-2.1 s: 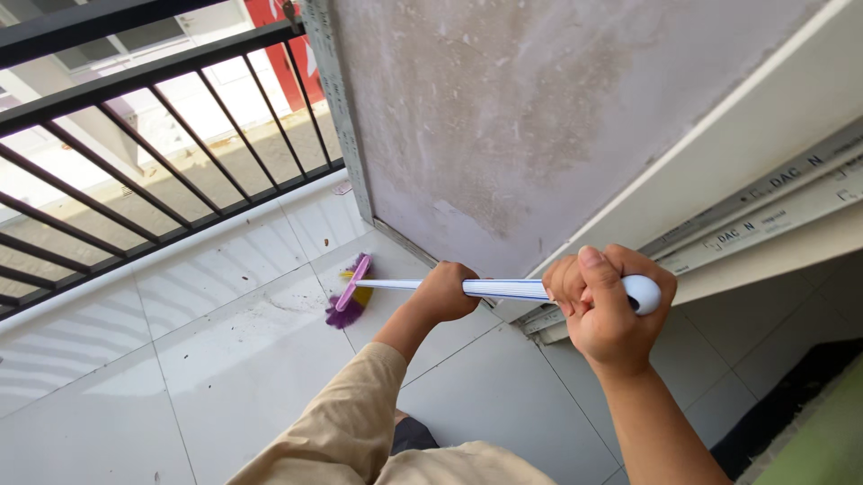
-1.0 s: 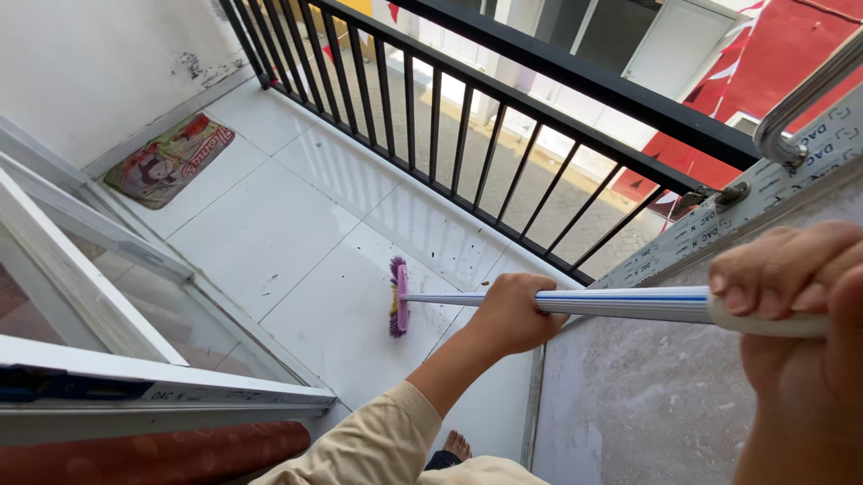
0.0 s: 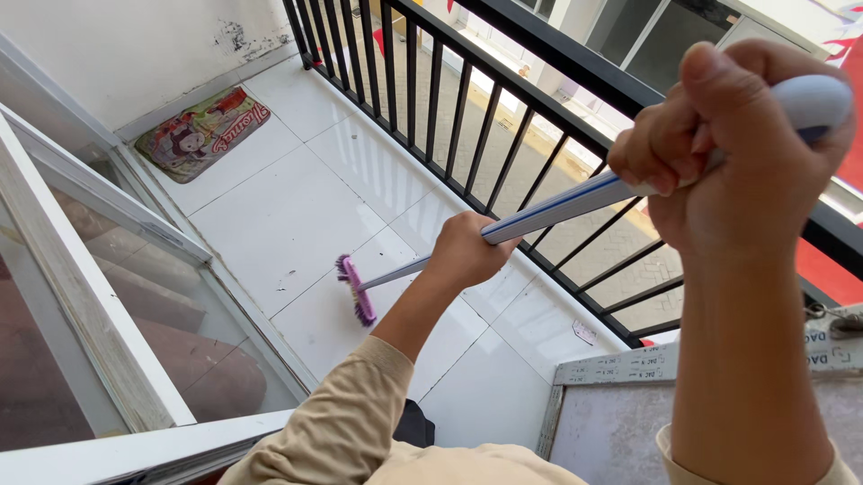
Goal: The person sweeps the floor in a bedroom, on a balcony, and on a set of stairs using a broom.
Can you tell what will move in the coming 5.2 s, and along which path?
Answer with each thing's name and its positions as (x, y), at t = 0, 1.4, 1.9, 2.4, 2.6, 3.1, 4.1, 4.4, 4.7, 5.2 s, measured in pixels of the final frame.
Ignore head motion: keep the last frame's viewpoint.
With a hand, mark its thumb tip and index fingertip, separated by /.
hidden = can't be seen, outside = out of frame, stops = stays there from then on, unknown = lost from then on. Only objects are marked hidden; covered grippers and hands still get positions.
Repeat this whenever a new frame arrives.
broom with purple and yellow bristles: (426, 263) (322, 20) outside outside outside outside outside outside outside outside
left hand: (515, 238)/(491, 263) (354, 66)/(347, 82) (304, 15)/(301, 27) outside outside outside outside outside outside outside
right hand: (673, 79)/(697, 160) outside outside outside outside outside outside outside outside outside

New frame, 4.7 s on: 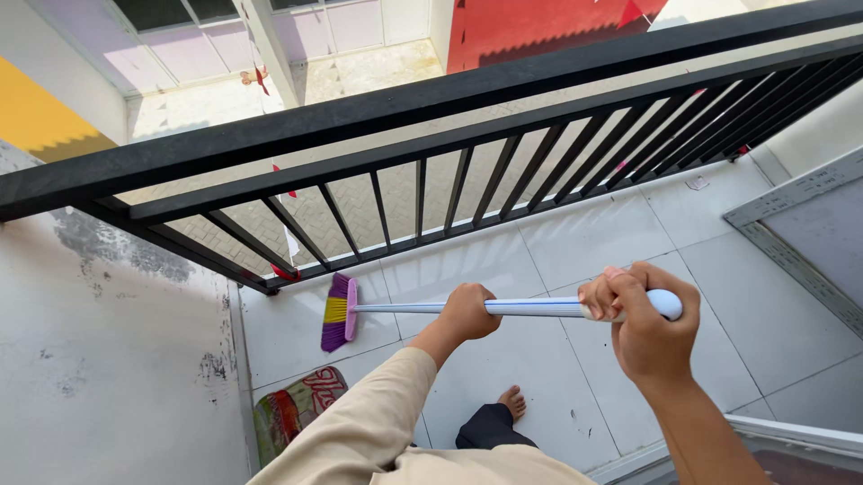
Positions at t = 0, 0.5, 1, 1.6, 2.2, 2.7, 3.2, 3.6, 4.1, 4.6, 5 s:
broom with purple and yellow bristles: (434, 309) (711, 250) (634, 258) outside outside outside outside outside outside outside outside
left hand: (494, 311)/(493, 317) (754, 272)/(743, 278) (626, 280)/(624, 284) outside outside outside outside outside/(851, 432) outside outside outside
right hand: (619, 274)/(633, 314) outside (804, 247)/(819, 264) outside outside outside outside outside outside outside outside

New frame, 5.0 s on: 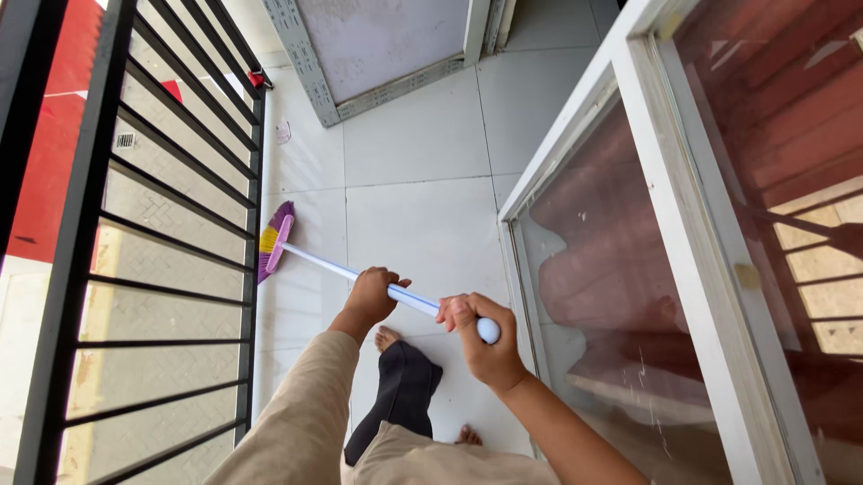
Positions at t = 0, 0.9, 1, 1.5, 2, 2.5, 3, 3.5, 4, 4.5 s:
broom with purple and yellow bristles: (351, 275) outside outside outside outside outside outside outside outside outside
left hand: (409, 281)/(400, 287) (467, 5)/(470, 14) outside/(452, 2) outside outside outside outside outside outside outside
right hand: (465, 298)/(461, 327) outside outside outside outside outside outside outside outside outside

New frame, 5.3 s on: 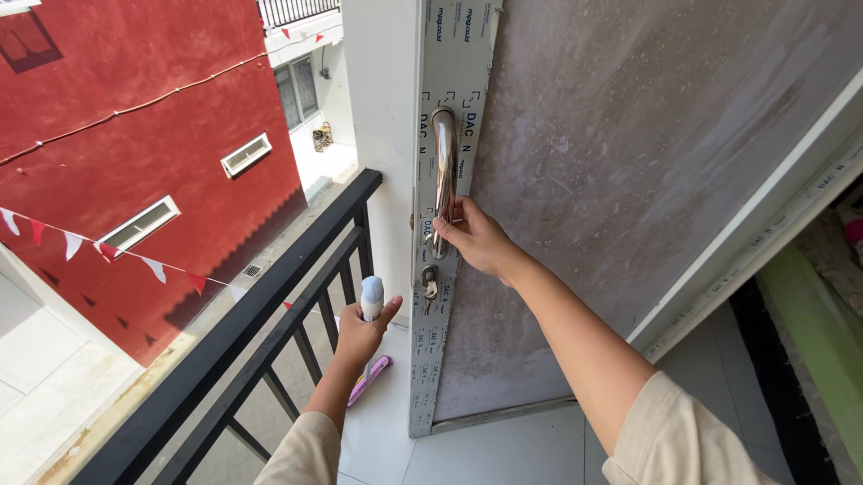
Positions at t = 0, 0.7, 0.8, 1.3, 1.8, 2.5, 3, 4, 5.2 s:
broom with purple and yellow bristles: (369, 317) (572, 391) (610, 403) (629, 435) (550, 392) (506, 243) (525, 157) (484, 130) (503, 174)
door with steel handles: (593, 202) (826, 464) outside (776, 395) stops
left hand: (396, 298)/(378, 326) (601, 386)/(568, 407) (641, 404)/(608, 423) (657, 454)/(622, 454) (638, 427)/(618, 440) (529, 260)/(508, 269) (537, 179)/(527, 189) (507, 146)/(499, 160) (538, 187)/(531, 194)
right hand: (439, 215)/(441, 211) outside outside outside (749, 372)/(726, 402) (549, 174)/(549, 205) (536, 92)/(540, 111) (524, 91)/(530, 105) (566, 121)/(567, 135)

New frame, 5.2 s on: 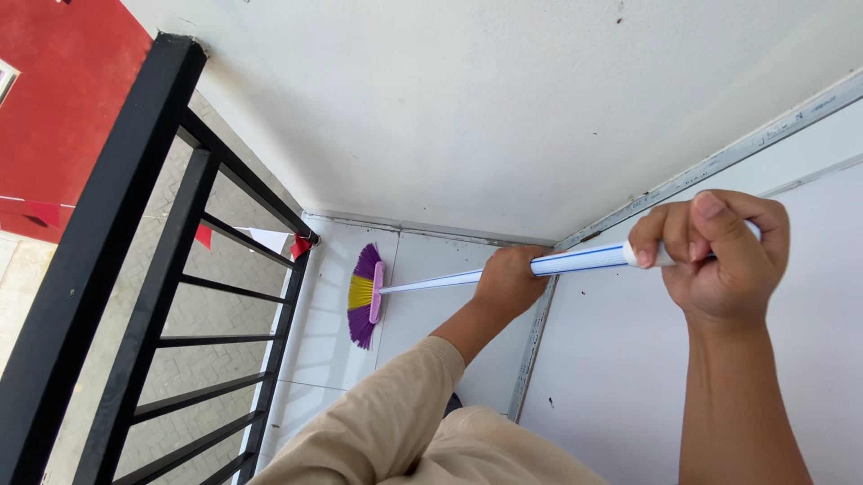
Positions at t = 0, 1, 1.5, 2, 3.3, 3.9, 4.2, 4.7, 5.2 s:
broom with purple and yellow bristles: (472, 276) (483, 317) outside outside hidden hidden hidden hidden hidden
door with steel handles: (661, 357) (661, 357) (661, 357) (661, 357) (661, 357) hidden hidden hidden outside
left hand: (557, 260)/(537, 277) (558, 303)/(549, 311) outside outside unknown
right hand: (704, 191)/(696, 250) (733, 251)/(735, 313) outside unknown

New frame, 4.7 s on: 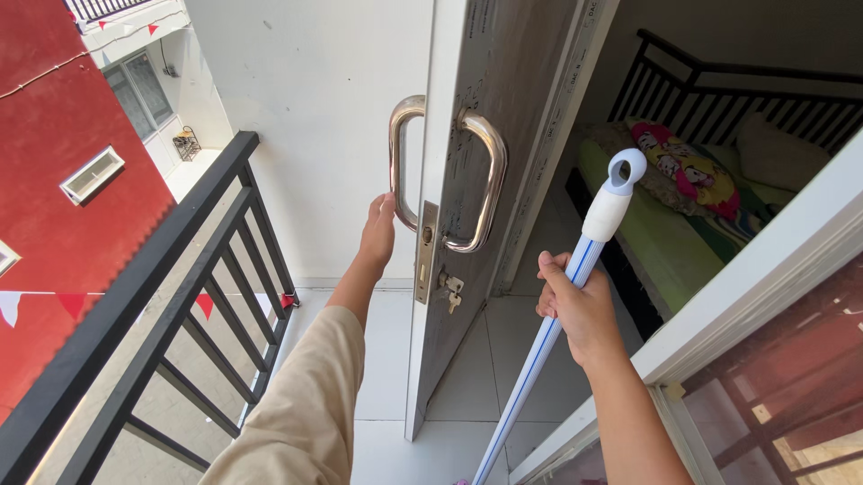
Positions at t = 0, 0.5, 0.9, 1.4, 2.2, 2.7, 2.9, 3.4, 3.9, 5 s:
broom with purple and yellow bristles: (543, 339) (474, 188) (462, 149) (519, 118) (744, 114) (853, 151) (840, 153) (743, 161) (678, 165) (704, 178)
door with steel handles: (472, 202) (413, 145) (408, 138) (438, 103) (438, 103) (438, 103) (438, 103) (438, 103) (442, 112) (484, 126)
left hand: (392, 201)/(389, 201) (337, 213)/(354, 227) (337, 213)/(348, 233) (477, 207)/(472, 221) (746, 133)/(737, 148) (843, 174)/(824, 181) (826, 168)/(815, 177) (736, 152)/(733, 164) (665, 162)/(672, 164) (683, 175)/(694, 176)
right hand: (541, 255)/(546, 279) (479, 143)/(483, 157) (459, 121)/(466, 131) (509, 102)/(516, 109) (772, 78)/(766, 86) outside (860, 128)/outside (761, 115)/(763, 125) (534, 82)/(503, 56) (594, 97)/(582, 87)

